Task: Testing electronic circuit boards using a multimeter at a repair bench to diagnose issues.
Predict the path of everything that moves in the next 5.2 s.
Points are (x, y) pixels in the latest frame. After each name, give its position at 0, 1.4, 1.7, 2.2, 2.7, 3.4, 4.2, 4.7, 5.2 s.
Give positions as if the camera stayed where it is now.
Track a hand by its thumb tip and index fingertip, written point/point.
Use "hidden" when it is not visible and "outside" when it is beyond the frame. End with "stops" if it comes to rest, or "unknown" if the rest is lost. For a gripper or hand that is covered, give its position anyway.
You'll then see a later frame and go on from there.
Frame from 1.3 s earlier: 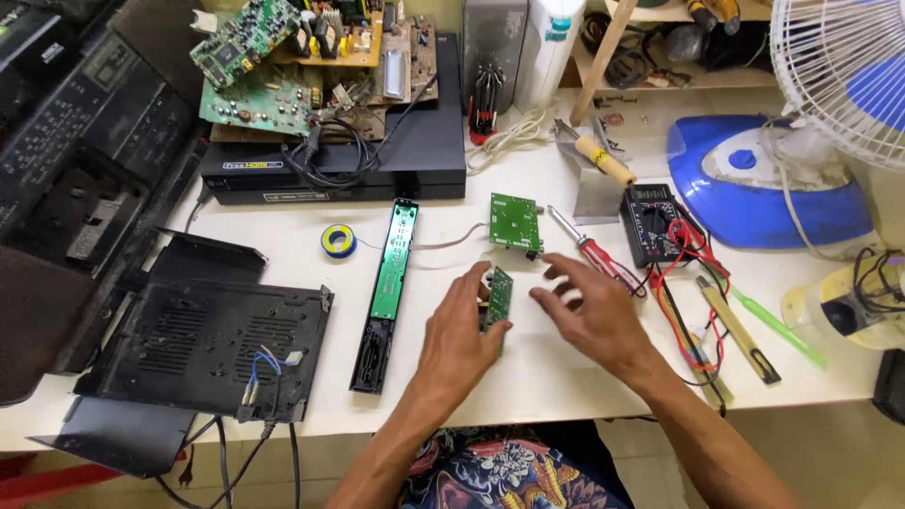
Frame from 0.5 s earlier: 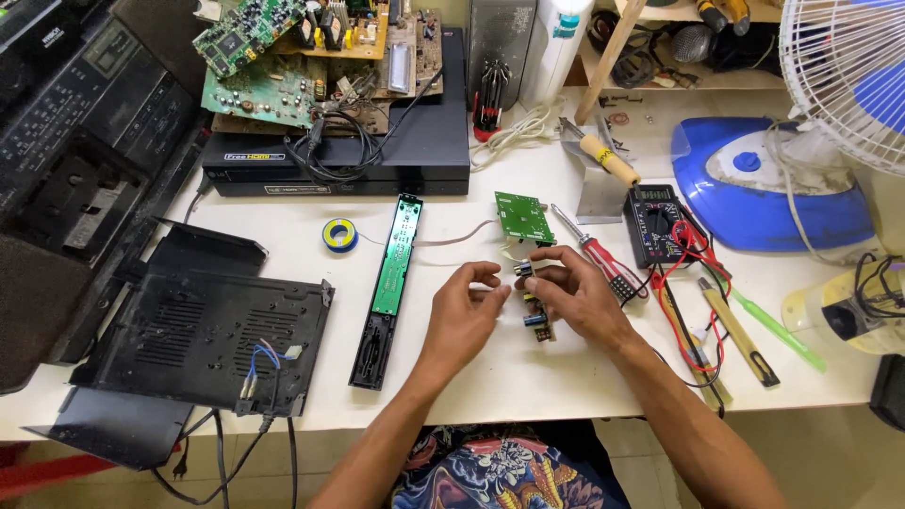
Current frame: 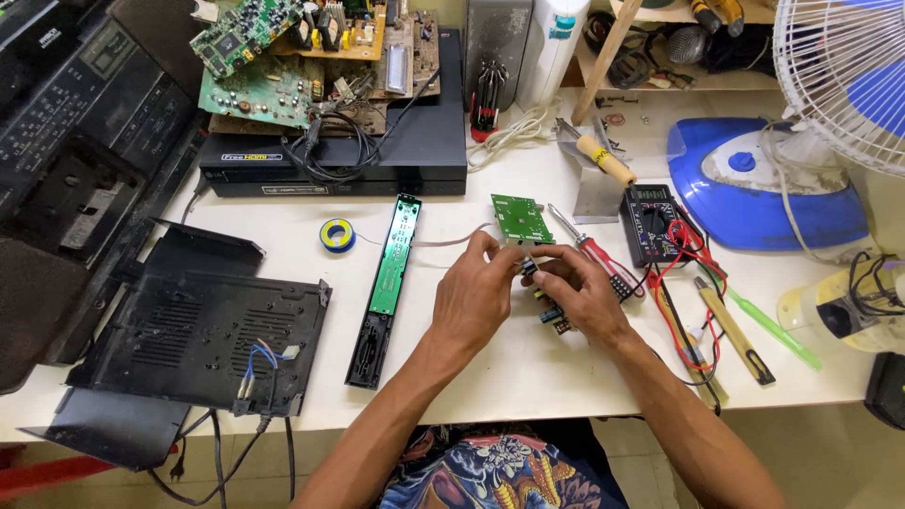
left hand: (516, 265)/(522, 257) (510, 270)/(526, 267) (510, 268)/(524, 269) (510, 262)/(524, 264) (467, 257)/(517, 198) (482, 247)/(544, 211) (502, 250)/(544, 205) (508, 251)/(545, 202) (520, 263)/(546, 203)
right hand: (536, 277)/(526, 249) (535, 265)/(521, 257) (534, 266)/(519, 257) (536, 262)/(522, 257) (518, 287)/(516, 259) (526, 262)/(523, 252) (518, 244)/(517, 252) stops

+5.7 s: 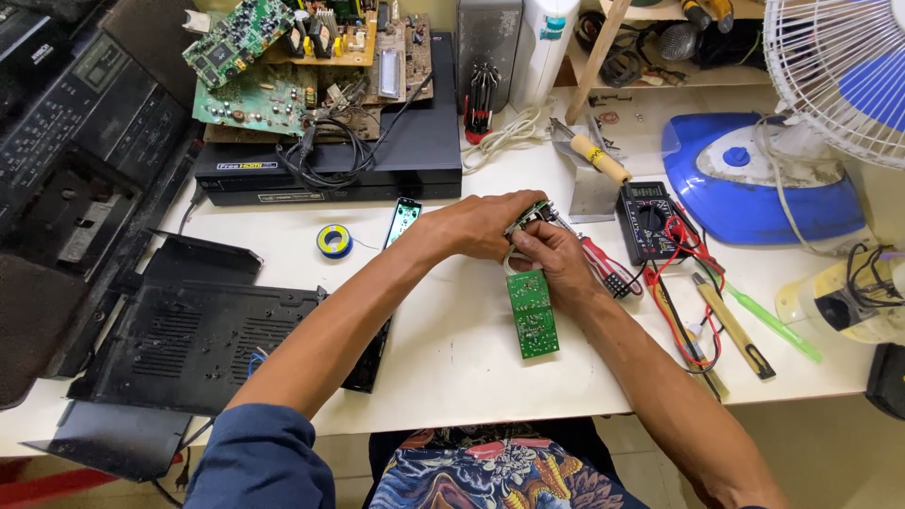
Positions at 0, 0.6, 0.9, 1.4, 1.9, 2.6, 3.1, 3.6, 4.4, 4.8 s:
left hand: (508, 262)/(547, 196) (506, 249)/(550, 197) (496, 241)/(545, 195) (499, 250)/(548, 199) (501, 245)/(547, 197) (501, 245)/(550, 200) (498, 238)/(550, 197) (499, 239)/(549, 198) (501, 241)/(546, 200) (493, 240)/(545, 196)

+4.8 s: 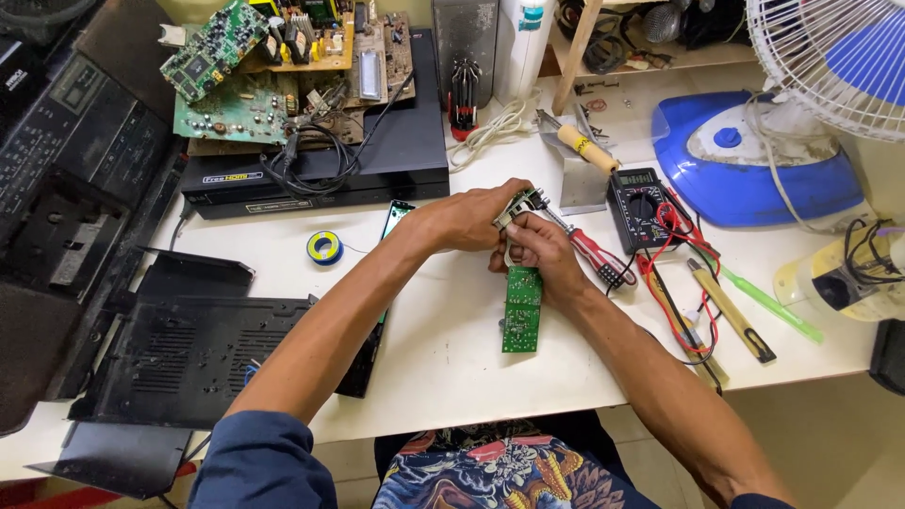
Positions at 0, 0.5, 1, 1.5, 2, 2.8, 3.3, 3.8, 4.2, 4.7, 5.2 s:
narrow green power supply board with white wires: (522, 308) (521, 308) (521, 308) (516, 308) (517, 310) (506, 307) (507, 309) (507, 309) (510, 308) (510, 309) (495, 314)
square green main circuit board: (519, 206) (523, 205) (522, 206) (526, 202) (529, 203) (522, 205) (525, 204) (525, 204) (528, 207) (528, 207) (503, 188)
left hand: (480, 238)/(531, 190) (489, 233)/(531, 189) (490, 236)/(530, 191) (500, 244)/(532, 187) (505, 238)/(534, 185) (495, 246)/(527, 191) (499, 250)/(528, 190) (498, 250)/(529, 192) (499, 246)/(530, 195) (510, 244)/(529, 197) (479, 221)/(507, 182)
right hand: (504, 225)/(502, 231) (511, 224)/(509, 232) (511, 226)/(510, 233) (502, 221)/(503, 231) (506, 222)/(513, 233) (506, 225)/(505, 229) (510, 225)/(514, 230) (513, 225)/(519, 230) (510, 225)/(520, 232) (513, 225)/(529, 232) (509, 226)/(511, 234)

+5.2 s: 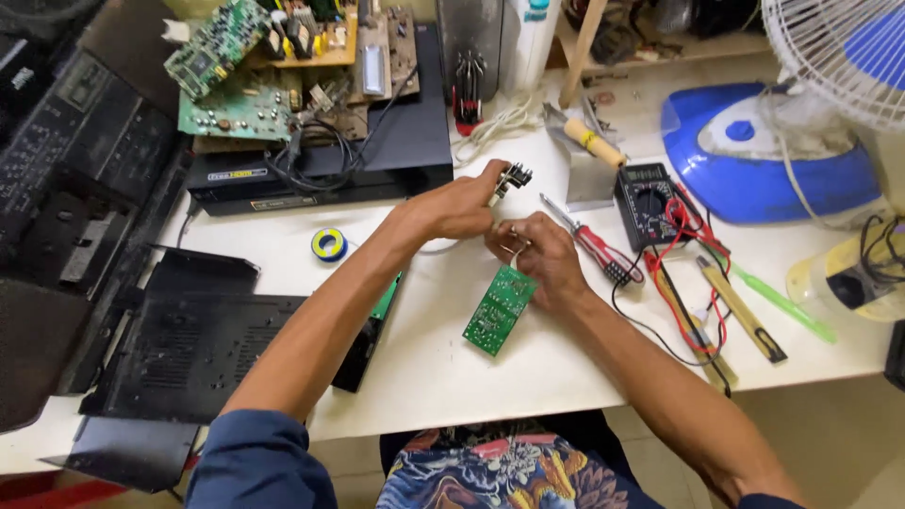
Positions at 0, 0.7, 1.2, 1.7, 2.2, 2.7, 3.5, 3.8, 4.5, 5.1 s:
narrow green power supply board with white wires: (499, 311) (516, 248) (517, 231) (517, 234) (516, 245) (514, 242) (511, 250) (509, 245) (523, 207) (532, 204)
square green main circuit board: (508, 184) (476, 185) (478, 174) (444, 146) (444, 134) (442, 134) (436, 138) (432, 134) (433, 132) (425, 130)
long black panel with green circuit strip: (383, 300) (383, 300) (383, 300) (383, 300) (383, 300) (383, 300) (383, 300) (383, 300) (383, 300) (363, 296)
left hand: (482, 218)/(511, 177) (467, 209)/(481, 156) (474, 190)/(478, 132) (440, 165)/(431, 107) (441, 153)/(423, 99) (436, 153)/(428, 99) (431, 151)/(416, 105) (428, 147)/(409, 103) (433, 151)/(412, 94) (427, 143)/(400, 91)
right hand: (514, 223)/(516, 231) (529, 174)/(534, 175) (521, 167)/(528, 159) (517, 169)/(525, 161) (523, 181)/(527, 179) (518, 178)/(529, 164) (511, 200)/(508, 157) (497, 235)/(503, 189) (507, 225)/(502, 203) (383, 334)/(386, 305)

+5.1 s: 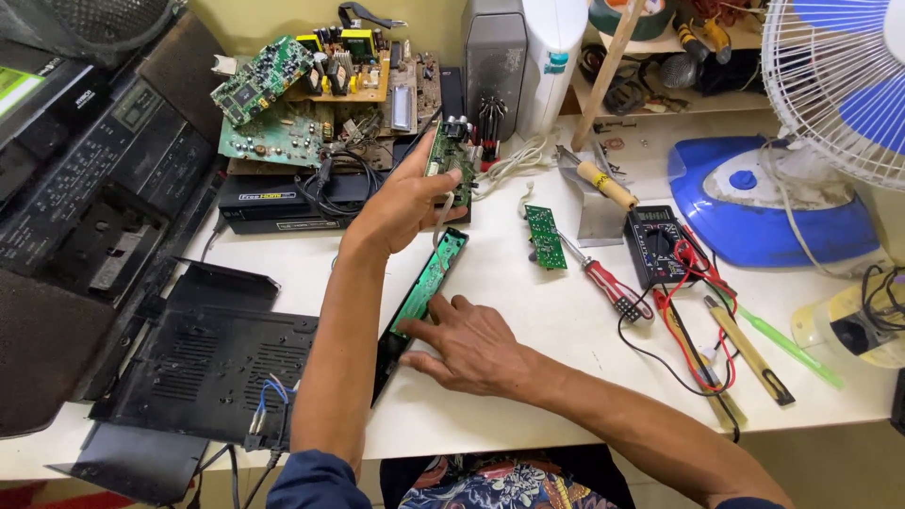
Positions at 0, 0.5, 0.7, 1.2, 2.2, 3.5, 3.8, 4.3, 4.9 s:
square green main circuit board: (452, 164) (488, 179) (508, 193) (492, 235) (467, 248) stops
long black panel with green circuit strip: (414, 310) (462, 340) (483, 343) (508, 328) (519, 335) (529, 330) stops
left hand: (456, 176)/(432, 129) (491, 200)/(490, 160) (513, 215)/(504, 171) (505, 247)/(504, 208) (509, 271)/(495, 223) (465, 358)/(460, 312) stops
right hand: (403, 354)/(405, 327) (446, 373)/(466, 342) (488, 377)/(486, 341) (547, 349)/(516, 306) (576, 341)/(547, 306) (580, 341)/(562, 298) stops

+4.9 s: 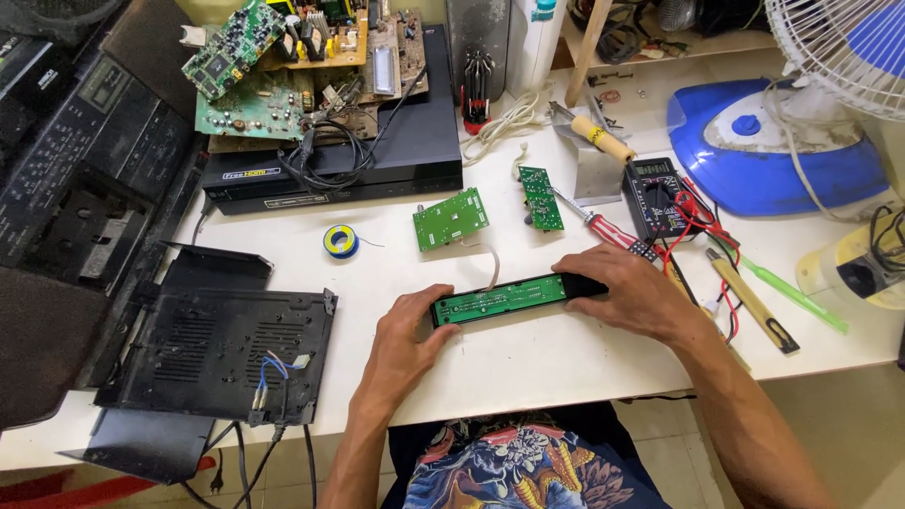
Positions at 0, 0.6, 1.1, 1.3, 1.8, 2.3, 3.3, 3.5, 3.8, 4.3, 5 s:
long black panel with green circuit strip: (518, 296) (530, 296) (528, 295) (528, 297) (528, 294) (537, 291) stops
black multimeter probe: hidden hidden (701, 214) (709, 219) (756, 188) (703, 232) (526, 335) (482, 335) (443, 332) (430, 326) (422, 326)
red multimeter probe: (697, 195) (697, 195) (697, 195) (697, 195) (697, 195) (697, 195) (697, 195) (697, 195) (699, 208) (859, 171) (671, 200)
left hand: (457, 326)/(451, 285) (457, 332)/(448, 287) (455, 332)/(445, 284) (454, 331)/(444, 284) (456, 331)/(442, 276) (465, 309)/(451, 265) (524, 318)/(532, 308) (494, 319)/(494, 306) (457, 324)/(454, 309) (444, 322)/(448, 308) (440, 319)/(442, 303)
right hand: (570, 306)/(554, 265) (782, 211)/(780, 201) (738, 227)/(697, 215) (727, 228)/(699, 221) (788, 198)/(789, 184) (742, 258)/(753, 240) (730, 197)/(734, 182) (714, 220)/(712, 206) (706, 224)/(702, 217) (824, 200)/(835, 184) (716, 214)/(687, 193)

